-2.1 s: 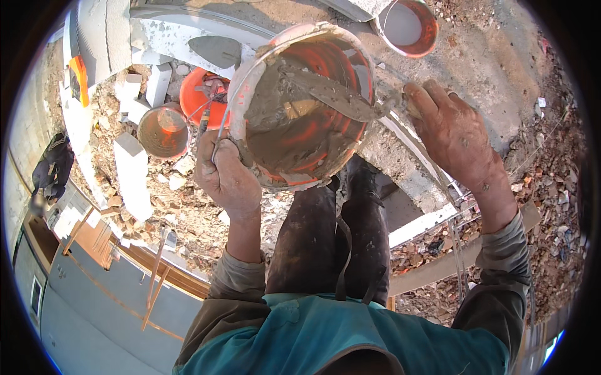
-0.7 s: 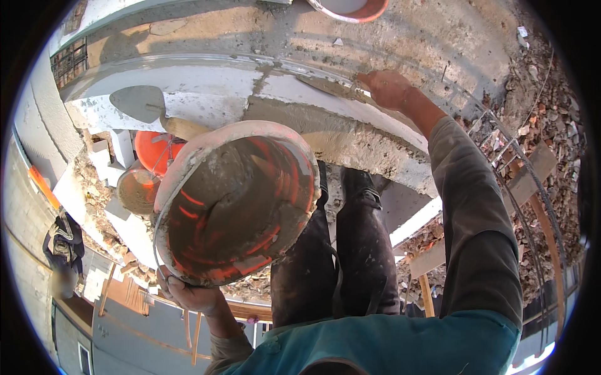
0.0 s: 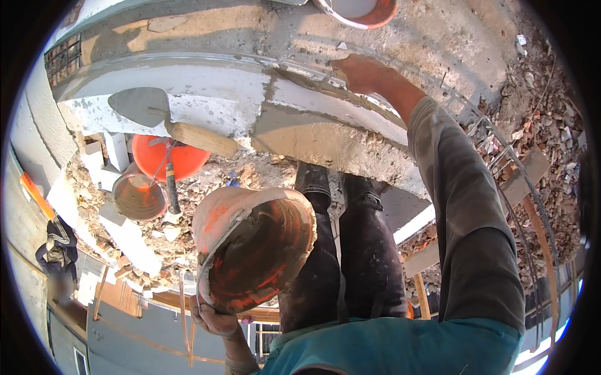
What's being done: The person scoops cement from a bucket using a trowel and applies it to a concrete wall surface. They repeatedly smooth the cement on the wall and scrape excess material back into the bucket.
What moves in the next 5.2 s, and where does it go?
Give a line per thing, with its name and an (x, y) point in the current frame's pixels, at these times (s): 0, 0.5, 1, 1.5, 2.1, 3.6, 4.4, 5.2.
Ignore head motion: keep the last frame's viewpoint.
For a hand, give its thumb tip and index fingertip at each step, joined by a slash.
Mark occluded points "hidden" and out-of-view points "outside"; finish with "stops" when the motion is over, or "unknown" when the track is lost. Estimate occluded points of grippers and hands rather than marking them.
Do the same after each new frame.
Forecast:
orange cement bucket with wire handle: (254, 248) (240, 245) (226, 235) (231, 242) (235, 240) (228, 245) (221, 244) (212, 238)
cement-coated trowel with wooden handle: (310, 78) (288, 71) (383, 113) (362, 92) (395, 108) (308, 74) (324, 123) (450, 155)
left hand: (223, 292)/(203, 299) (196, 293)/(199, 282) (189, 279)/(187, 274) (200, 280)/(193, 278) (203, 279)/(199, 276) (201, 285)/(202, 276) (193, 287)/(194, 277) (183, 277)/(186, 269)
right hand: (355, 79)/(338, 65) (330, 62)/(317, 55) (421, 117)/(417, 114) (398, 84)/(385, 77) (423, 101)/(415, 92) (350, 71)/(333, 58) (374, 112)/(357, 98) (478, 167)/(474, 161)

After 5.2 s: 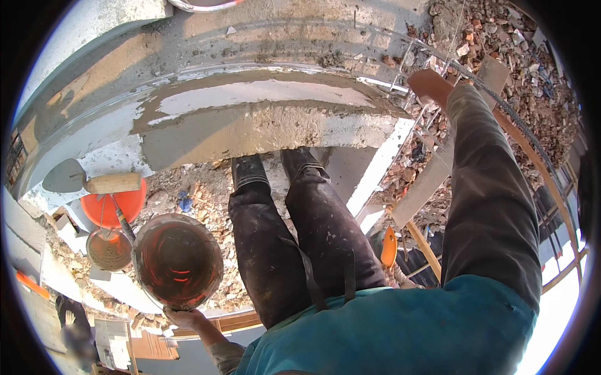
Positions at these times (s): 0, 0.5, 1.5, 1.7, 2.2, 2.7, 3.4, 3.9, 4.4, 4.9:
orange cement bucket with wire handle: (178, 261) (180, 261) (185, 264) (178, 269) (179, 265) (185, 267) (233, 277) (262, 293) (235, 294) (210, 363)
cement-coated trowel with wooden handle: (387, 91) (388, 93) (407, 109) (380, 116) (240, 100) (168, 103) (268, 184) (311, 129) (352, 180) (227, 374)
left hand: (166, 306)/(167, 297) (170, 309)/(172, 301) (174, 315)/(175, 305) (171, 319)/(172, 309) (172, 315)/(171, 307) (180, 310)/(180, 300) (246, 312)/(244, 306) (271, 318)/(271, 312) (242, 318)/(241, 312) (214, 368)/(211, 369)
right hand: (423, 92)/(417, 88) (427, 99)/(422, 95) (448, 115)/(441, 106) (424, 120)/(411, 106) (291, 86)/(278, 76) (207, 81)/(179, 62) (307, 215)/(303, 191) (332, 152)/(337, 138) (372, 211)/(373, 189) (286, 367)/(260, 374)

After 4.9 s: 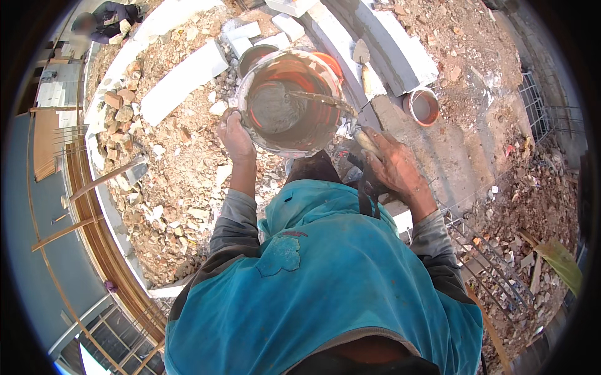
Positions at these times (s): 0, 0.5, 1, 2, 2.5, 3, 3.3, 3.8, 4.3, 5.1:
orange cement bucket with wire handle: (289, 103) (348, 82) (361, 83) (334, 60) (300, 113) (305, 135) stops
cement-coated trowel with wooden handle: (336, 106) (357, 79) (374, 81) (316, 86) (354, 142) (379, 123) (378, 123) (373, 116) (386, 124) (376, 123)
left hand: (238, 114)/(243, 109) (284, 78)/(291, 75) (308, 55)/(317, 58) (282, 64)/(292, 65) (270, 128)/(275, 128) (279, 147)/(283, 145) (282, 146)/(285, 144) stops
right hand: (372, 152)/(372, 128) (384, 127)/(371, 97) (406, 123)/(401, 97) (349, 122)/(343, 93) (357, 157)/(360, 146) (378, 140)/(375, 139) (371, 142)/(372, 142) (363, 136)/(367, 137) (377, 145)/(378, 145) (371, 141)/(377, 137)

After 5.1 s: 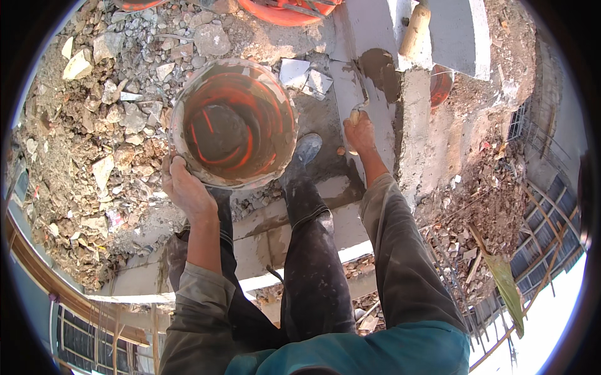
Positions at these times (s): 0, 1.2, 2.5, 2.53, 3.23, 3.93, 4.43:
orange cement bucket with wire handle: (234, 124) (245, 147) (222, 135) (220, 137) (197, 184) hidden hidden
cement-coated trowel with wooden handle: (362, 92) (242, 173) (346, 82) (346, 80) (336, 152) hidden hidden
left hand: (180, 161)/(184, 152) (183, 202)/(192, 186) (160, 175)/(164, 162) (158, 177)/(162, 164) (113, 235)/(129, 239) unknown
right hand: (348, 122)/(357, 115) (290, 178)/(267, 150) (329, 104)/(333, 104) (330, 101)/(333, 101) (402, 216)/(407, 174) unknown

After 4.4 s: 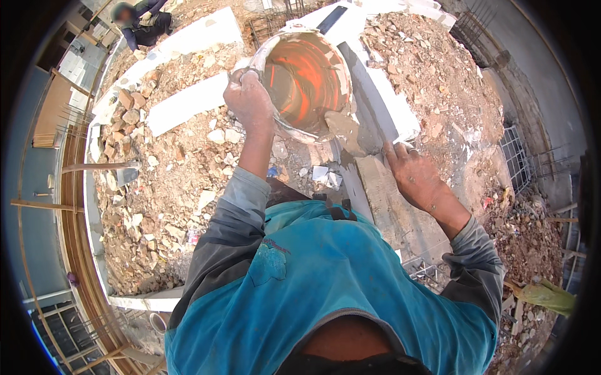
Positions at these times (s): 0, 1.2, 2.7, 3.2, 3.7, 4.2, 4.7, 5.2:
orange cement bucket with wire handle: (300, 84) (254, 64) (247, 148) (259, 200) (262, 200) (271, 192) (276, 188) (277, 187)
cement-coated trowel with wooden handle: (359, 136) (245, 103) (341, 186) (343, 178) (341, 183) (355, 168) (362, 165) (352, 163)
left hand: (252, 76)/(260, 78) (174, 109)/(180, 100) (216, 170)/(217, 166) (229, 201)/(232, 199) (232, 203)/(234, 202) (240, 199)/(244, 197) (244, 199)/(250, 197) (249, 201)/(253, 201)
right hand: (403, 168)/(391, 144) (281, 138)/(275, 117) (336, 208)/(341, 205) (337, 185)/(337, 188) (334, 189)/(337, 192) (345, 181)/(346, 187) (354, 179)/(356, 186) (351, 172)/(355, 178)

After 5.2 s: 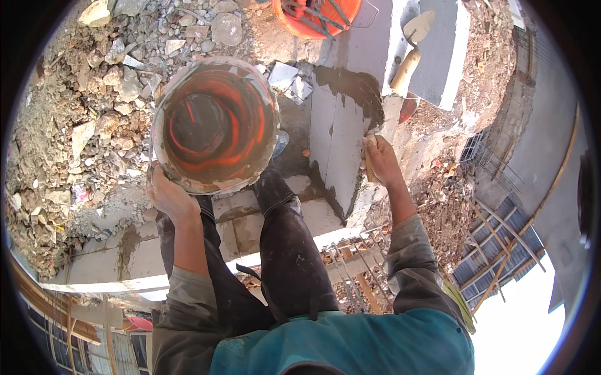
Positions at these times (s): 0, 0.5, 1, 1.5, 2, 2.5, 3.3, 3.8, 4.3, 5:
orange cement bucket with wire handle: (215, 126) (202, 137) (210, 138) (262, 155) hidden hidden hidden hidden hidden hidden
cement-coated trowel with wooden handle: (374, 120) (335, 94) (336, 94) (344, 177) hidden hidden hidden hidden hidden hidden
left hand: (158, 168)/(165, 159) (147, 187)/(152, 175) (153, 176)/(157, 163) (173, 193)/(182, 178) unknown
right hand: (368, 138)/(367, 145) (323, 107)/(324, 113) (323, 110)/(327, 113) (362, 232)/(364, 201) unknown

